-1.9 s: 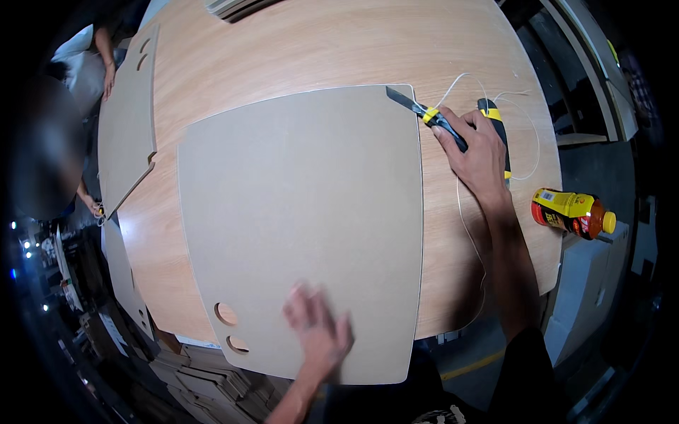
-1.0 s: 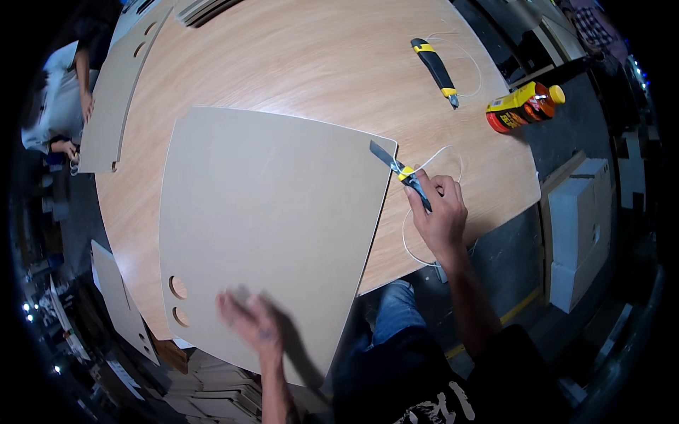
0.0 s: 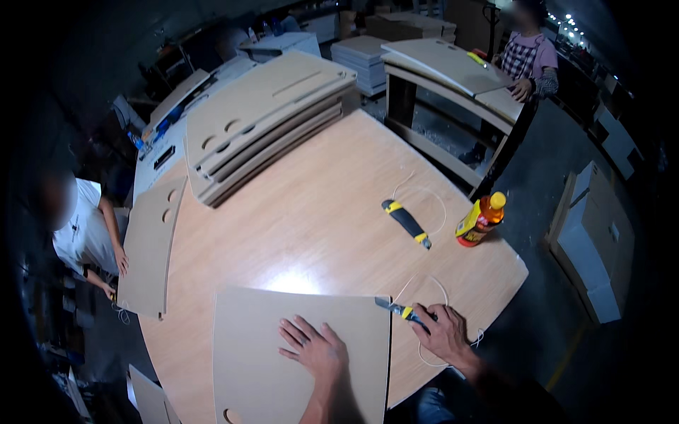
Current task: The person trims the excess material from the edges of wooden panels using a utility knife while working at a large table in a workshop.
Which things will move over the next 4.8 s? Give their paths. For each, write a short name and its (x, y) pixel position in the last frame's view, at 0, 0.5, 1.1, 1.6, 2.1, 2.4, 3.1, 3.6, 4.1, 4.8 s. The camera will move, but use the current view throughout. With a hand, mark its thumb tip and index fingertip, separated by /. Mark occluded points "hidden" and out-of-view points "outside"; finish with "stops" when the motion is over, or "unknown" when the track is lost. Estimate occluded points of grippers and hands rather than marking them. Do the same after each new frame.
beige wooden panel with two round holes: (300, 366) (296, 365) (312, 344) (305, 339) (276, 342) (261, 347) (248, 367) (281, 366) (303, 378) (303, 378)
yellow and black utility knife with long blade: (407, 313) (409, 300) (421, 300) (408, 293) (360, 291) (305, 285) (244, 258) (426, 286) (483, 270) (533, 252)
left hand: (326, 329)/(295, 320) (323, 332)/(292, 323) (321, 332)/(292, 320) (322, 332)/(293, 321) (330, 331)/(298, 321) (339, 329)/(303, 318) (338, 333)/(307, 327) (334, 325)/(304, 318) (369, 393)/(365, 397) (378, 414)/(372, 416)
right hand: (417, 327)/(418, 309) (425, 307)/(419, 292) (436, 309)/(424, 290) (422, 296)/(408, 281) (376, 293)/(362, 280) (318, 286)/(306, 275) (256, 264)/(254, 243) (440, 301)/(439, 284) (539, 361)/(539, 358) (527, 261)/(535, 258)

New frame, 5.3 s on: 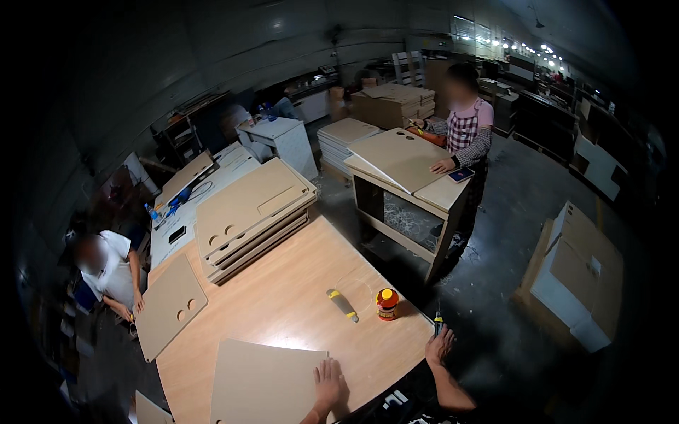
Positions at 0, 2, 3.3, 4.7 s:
beige wooden panel with two round holes: (271, 389) (274, 390) (272, 388) (264, 415)
yellow and black utility knife with long blade: (438, 322) (439, 327) hidden (435, 410)
left hand: (343, 377)/(333, 362) (251, 342)/(236, 339) (219, 414)/(209, 416) outside
right hand: (434, 337)/(445, 325) (434, 343)/(443, 334) (423, 345)/(435, 334) (425, 411)/(429, 410)

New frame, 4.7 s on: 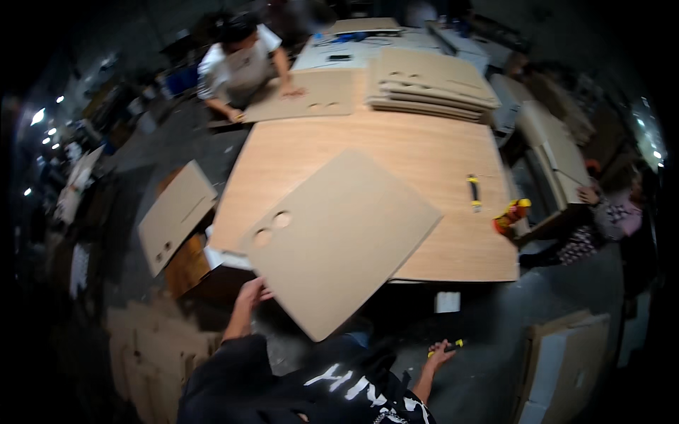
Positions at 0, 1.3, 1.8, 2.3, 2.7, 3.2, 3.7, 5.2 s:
beige wooden panel with two round holes: (339, 238) (370, 244) (373, 242) (377, 242) (379, 244) (372, 245) (352, 244) (364, 252)
yellow and black utility knife with long blade: (450, 347) hidden hidden (426, 316) (433, 330) (413, 338) (356, 334) (402, 361)
left hand: (264, 277)/(269, 280) (289, 285)/(292, 289) (287, 286)/(285, 289) (292, 287)/(292, 286) (289, 289)/(291, 289) (273, 260)/(281, 268) (286, 281)/(296, 285) (291, 194)/(287, 200)

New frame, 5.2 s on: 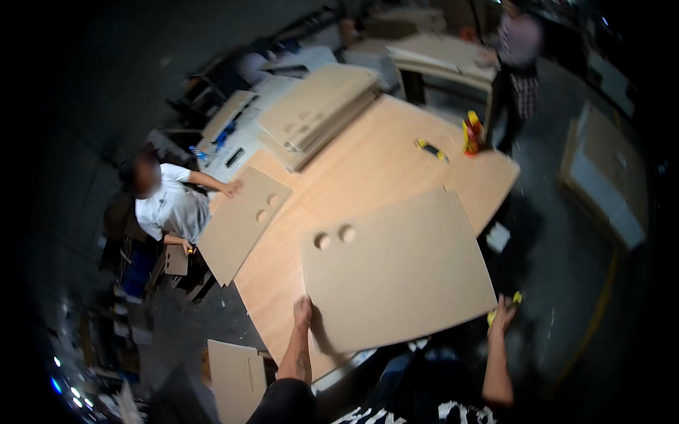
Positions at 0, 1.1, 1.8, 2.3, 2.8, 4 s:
beige wooden panel with two round holes: (395, 276) (382, 270) (390, 267) (398, 270) (393, 274) (393, 274)
yellow and black utility knife with long blade: (507, 304) (485, 306) (446, 348) (468, 340) (503, 242) (482, 283)
left hand: (297, 297)/(299, 305) (330, 269)/(311, 257) (359, 239)/(336, 223) (402, 244)/(384, 227) (394, 242)/(377, 225) (402, 240)/(385, 222)
right hand: (491, 296)/(495, 294) (469, 311)/(483, 308) (434, 352)/(444, 353) (478, 331)/(467, 329) (499, 232)/(499, 222) (474, 278)/(468, 268)

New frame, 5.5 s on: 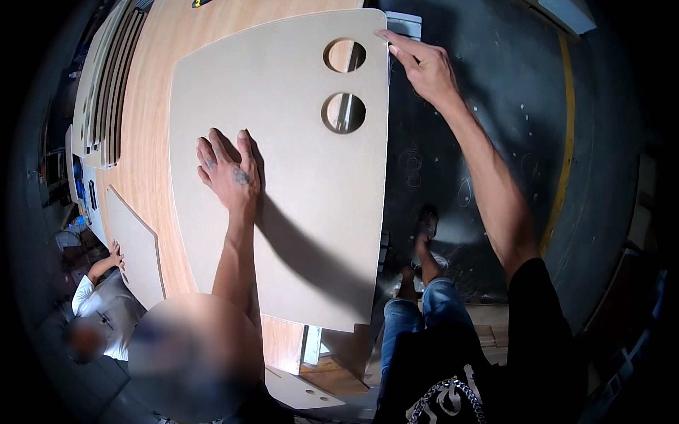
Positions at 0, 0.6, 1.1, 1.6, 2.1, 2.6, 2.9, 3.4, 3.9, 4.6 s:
yellow and black utility knife with long blade: (416, 58) (407, 269) (412, 274) (417, 278) (431, 29) (434, 266) (426, 91) (413, 60) (411, 303) (501, 315)
right hand: (393, 48)/(383, 32) (384, 280)/(363, 276) (392, 244)/(372, 230) (401, 278)/(386, 263) (394, 18)/(370, 6) (400, 288)/(376, 285) (410, 94)/(397, 74) (393, 54)/(379, 38) (375, 322)/(358, 319) (504, 301)/(502, 302)

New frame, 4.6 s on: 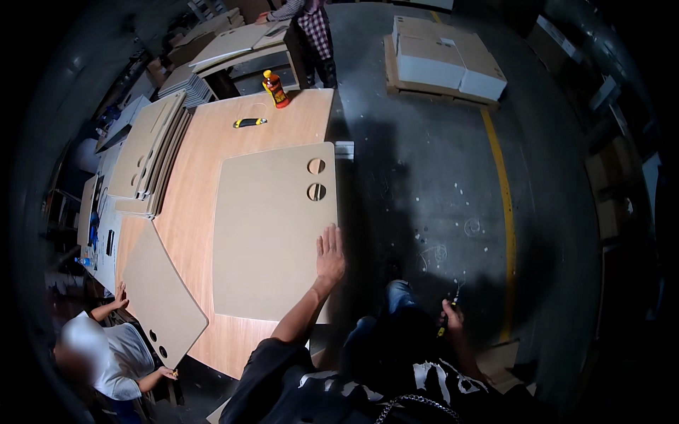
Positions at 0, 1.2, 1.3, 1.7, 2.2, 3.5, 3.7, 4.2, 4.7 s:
beige wooden panel with two round holes: (276, 231) (293, 250) (303, 234) (301, 230) (298, 235) (304, 241) stops
yellow and black utility knife with long blade: (449, 313) (393, 192) (420, 206) (401, 305) (408, 255) (404, 191) (403, 229) (404, 292) (390, 171)
left hand: (341, 251)/(335, 228) (305, 342)/(315, 347) (281, 338)/(291, 346) (266, 252)/(251, 246) (295, 221)/(279, 210) stops
right hand: (445, 300)/(445, 303) (382, 179)/(381, 181) (403, 198)/(402, 200) (395, 287)/(395, 288) (414, 234)/(409, 237) (391, 194)/(377, 190) (392, 235)/(377, 228) (396, 291)/(392, 280) (380, 169)/(376, 161)

